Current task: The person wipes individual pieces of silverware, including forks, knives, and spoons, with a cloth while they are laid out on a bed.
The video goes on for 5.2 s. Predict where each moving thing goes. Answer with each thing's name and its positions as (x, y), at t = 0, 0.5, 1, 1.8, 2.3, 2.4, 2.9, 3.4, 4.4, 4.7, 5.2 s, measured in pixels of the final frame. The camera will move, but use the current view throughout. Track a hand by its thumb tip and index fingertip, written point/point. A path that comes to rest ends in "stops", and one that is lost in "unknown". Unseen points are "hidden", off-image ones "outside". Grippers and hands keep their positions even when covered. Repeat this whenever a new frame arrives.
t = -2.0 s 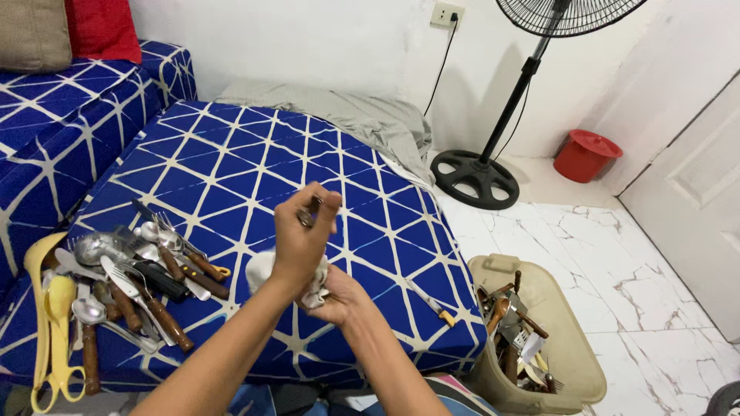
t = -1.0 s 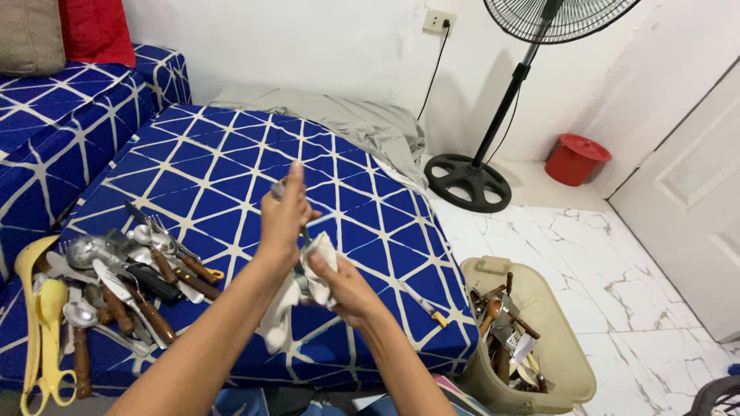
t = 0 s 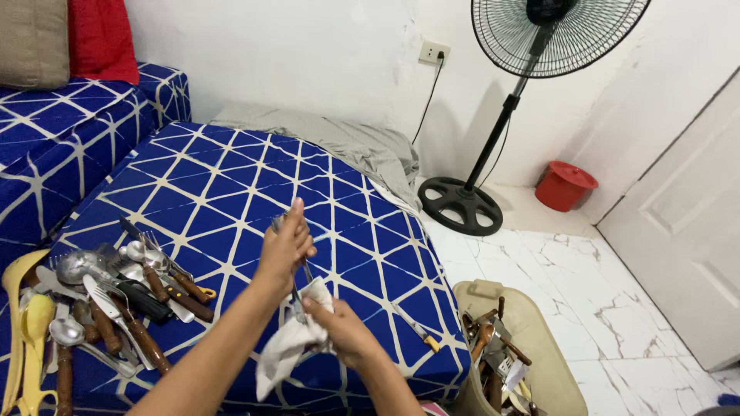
white cloth: (294, 335) (279, 296) (215, 304) (308, 275) (311, 280) (308, 270) (300, 289) (301, 286) (298, 297) (300, 289) (300, 284)
metal tongs: (296, 268) (274, 259) (109, 267) (123, 278) stops
small yellow-handled knife: (419, 329) hidden hidden (418, 329) (349, 286) (341, 281) (315, 296) (325, 281) (297, 287) (298, 278) (295, 279)
left hand: (298, 201)/(295, 233) (296, 255)/(299, 247) (150, 262)/(109, 261) (318, 293)/(287, 263) (309, 280)/(306, 275) (306, 283)/(295, 275) (288, 304)/(277, 304) (278, 288)/(283, 303) (304, 300)/(302, 291) (294, 286)/(298, 284) (291, 276)/(291, 271)
right hand: (306, 301)/(299, 312) (298, 271)/(304, 266) (241, 281)/(259, 280) (419, 349)/(435, 334) (353, 285)/(361, 289) (348, 283)/(357, 288) (340, 312)/(330, 303) (426, 383)/(407, 371) (308, 318)/(302, 304) (310, 313)/(303, 314) (307, 309)/(299, 315)

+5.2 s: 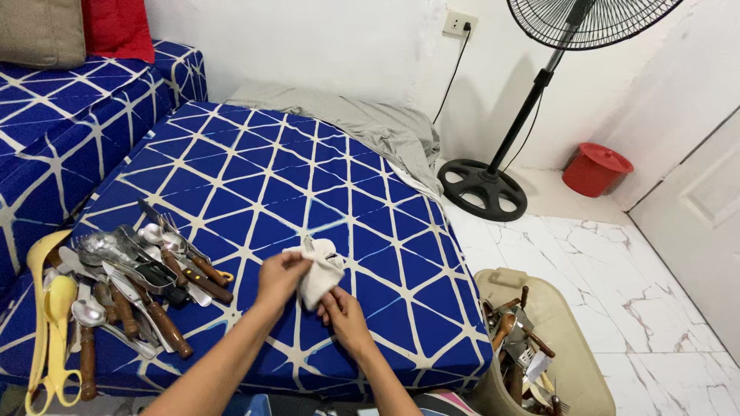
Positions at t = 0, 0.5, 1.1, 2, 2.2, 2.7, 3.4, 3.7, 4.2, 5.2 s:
white cloth: (319, 270) (322, 270) (321, 277) (303, 284) stops
small yellow-handled knife: (314, 266) (323, 261) (325, 264) (203, 265) (203, 266) (187, 275) stops
bunch of cutlery with wooden spoon: hidden hidden hidden hidden hidden hidden (489, 331) (496, 336) (495, 331) (497, 273)
left hand: (309, 261)/(309, 256) (315, 265)/(316, 262) (320, 279)/(321, 273) (272, 294)/(277, 283) (265, 290)/(277, 281) (362, 276)/(364, 245) (453, 342)/(468, 300) (460, 346)/(475, 306) (460, 340)/(475, 305) (417, 279)/(420, 267)
right hand: (324, 295)/(316, 301) (326, 292)/(319, 298) (330, 301)/(322, 290) (215, 272)/(221, 272) (219, 268)/(236, 260) (379, 260)/(386, 248) (464, 343)/(480, 358) (476, 341)/(489, 359) (475, 339)/(491, 355) (491, 279)/(493, 297)

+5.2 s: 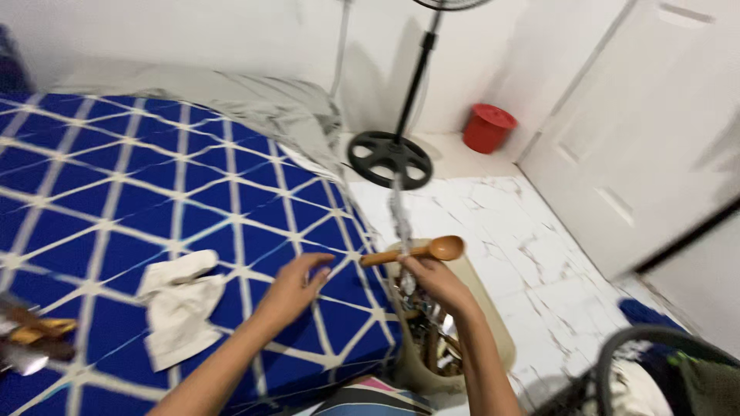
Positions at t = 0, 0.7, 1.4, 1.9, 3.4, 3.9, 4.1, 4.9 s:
white cloth: (182, 306) (182, 306) (176, 300) (204, 295) (189, 315) (183, 302) (183, 310) (189, 306)
bunch of cutlery with wooden spoon: (410, 251) (291, 241) (299, 247) stops
silver table knife: (400, 214) (298, 255) (285, 266) (306, 238) (219, 277) (217, 247) (221, 254) (209, 265)
left hand: (327, 273)/(330, 259) (166, 307)/(173, 283) (258, 283)/(257, 274) (289, 268)/(284, 258) (217, 340)/(222, 351) (201, 311)/(209, 323) (213, 328)/(215, 313) (190, 337)/(194, 326)
right hand: (404, 259)/(410, 274) (292, 265)/(317, 250) (201, 336)/(207, 307) (212, 333)/(223, 312) (219, 297)/(211, 293) (213, 270)/(206, 266) (212, 287)/(204, 281) (212, 274)/(203, 271)

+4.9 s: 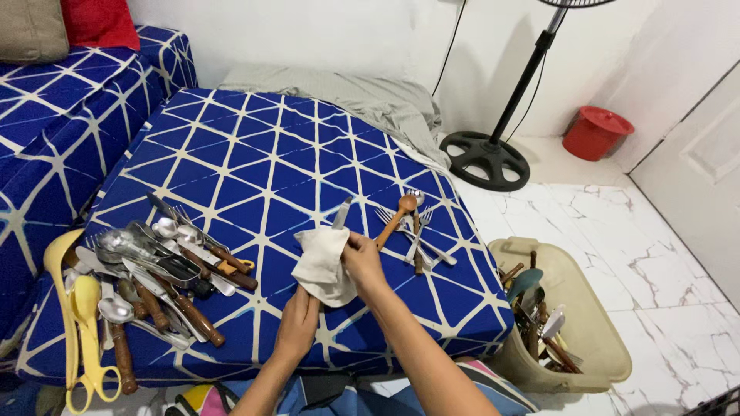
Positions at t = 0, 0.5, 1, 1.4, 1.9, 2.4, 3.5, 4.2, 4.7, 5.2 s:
white cloth: (324, 265) (329, 244) (321, 253) (326, 248) (326, 245) (341, 240) (314, 266) (307, 267) (321, 252) (334, 274)
silver table knife: (331, 236) (323, 239) (319, 240) (319, 244) (321, 242) (312, 243) (314, 238) (308, 234) (327, 229) (310, 248)
left hand: (313, 295)/(313, 287) (311, 287)/(312, 290) (310, 289)/(314, 282) (312, 288)/(314, 288) (313, 287)/(316, 288) (310, 283)/(316, 286) (308, 286)/(314, 287) (303, 286)/(307, 282) (311, 276)/(317, 272) (296, 232)/(303, 229)
right hand: (334, 243)/(326, 241) (344, 208)/(336, 205) (333, 225)/(327, 216) (339, 217)/(332, 213) (343, 213)/(331, 214) (345, 233)/(351, 229) (307, 260)/(310, 261) (300, 252)/(303, 255) (318, 248)/(325, 255) (323, 281)/(328, 274)

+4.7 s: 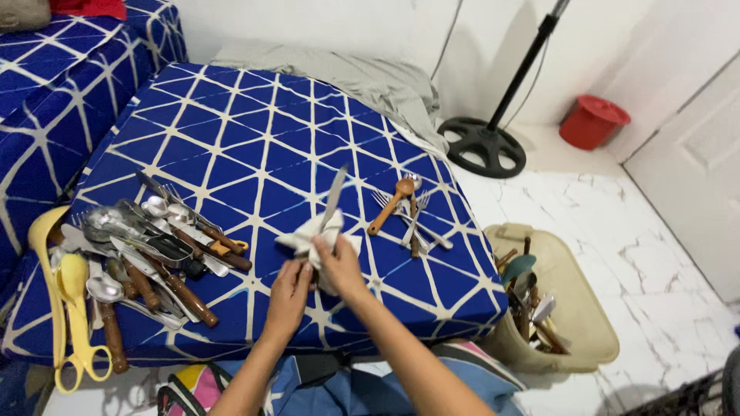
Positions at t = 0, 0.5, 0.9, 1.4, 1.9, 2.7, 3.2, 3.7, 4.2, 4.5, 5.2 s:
white cloth: (318, 243) (332, 265) (327, 266) (319, 277) (258, 273) (320, 276) (322, 278) (308, 248) (315, 263) (303, 258) (314, 241)
silver table knife: (325, 220) (318, 241) (310, 245) (276, 253) (176, 239) (205, 254) stops
silver fork: (414, 217) (414, 217) (414, 217) (414, 217) (414, 217) (414, 217) (419, 225) (405, 222) (341, 236) (346, 233) (330, 232)
left hand: (309, 266)/(314, 262) (294, 222)/(301, 219) (288, 229)/(293, 231) (277, 248)/(281, 242) (180, 229)/(169, 220) (334, 243)/(319, 238) (332, 244)/(307, 232) (289, 214)/(294, 228) (309, 233)/(295, 230) (285, 208)/(282, 215) (306, 216)/(307, 212)
right hand: (316, 238)/(322, 245) (321, 272)/(325, 265) (309, 265)/(313, 265) (305, 267)/(311, 280) (261, 250)/(266, 264) (389, 228)/(401, 233) (411, 240)/(425, 238) (403, 238)/(399, 233) (341, 257)/(339, 261) (347, 257)/(343, 262) (340, 257)/(338, 268)

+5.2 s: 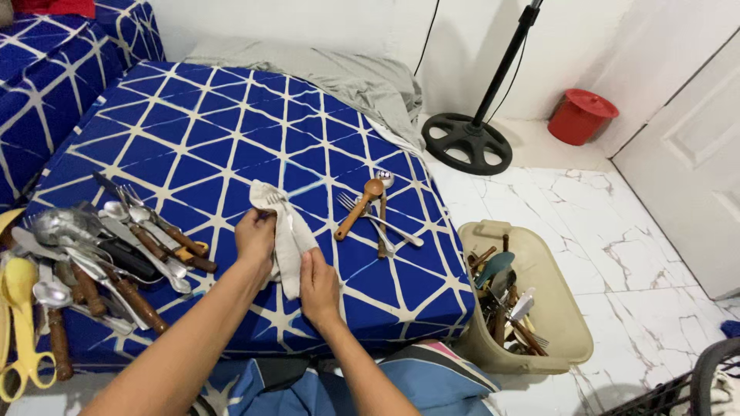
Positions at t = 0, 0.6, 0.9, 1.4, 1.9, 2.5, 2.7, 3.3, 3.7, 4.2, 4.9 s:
white cloth: (286, 237) (289, 247) (283, 248) (291, 254) (281, 252) (278, 242) (279, 238) (282, 251) (287, 245) (278, 264) (286, 256)
silver fork: (290, 228) (293, 230) (284, 233) (283, 237) (292, 237) (278, 226) (280, 225) (284, 230) (288, 229) (301, 240) (294, 233)
left hand: (277, 212)/(278, 207) (290, 221)/(292, 213) (280, 215)/(278, 210) (294, 229)/(295, 225) (264, 224)/(271, 224) (277, 209)/(272, 205) (266, 207)/(274, 209) (279, 233)/(287, 229) (285, 236)/(292, 234) (294, 254)/(302, 252) (288, 234)/(299, 231)
right hand: (307, 254)/(306, 265) (307, 255)/(305, 269) (305, 259)/(304, 273) (308, 262)/(307, 275) (311, 258)/(310, 271) (304, 256)/(303, 270) (306, 258)/(305, 271) (302, 259)/(302, 268) (304, 257)/(307, 273) (305, 246)/(310, 242) (299, 218)/(302, 221)

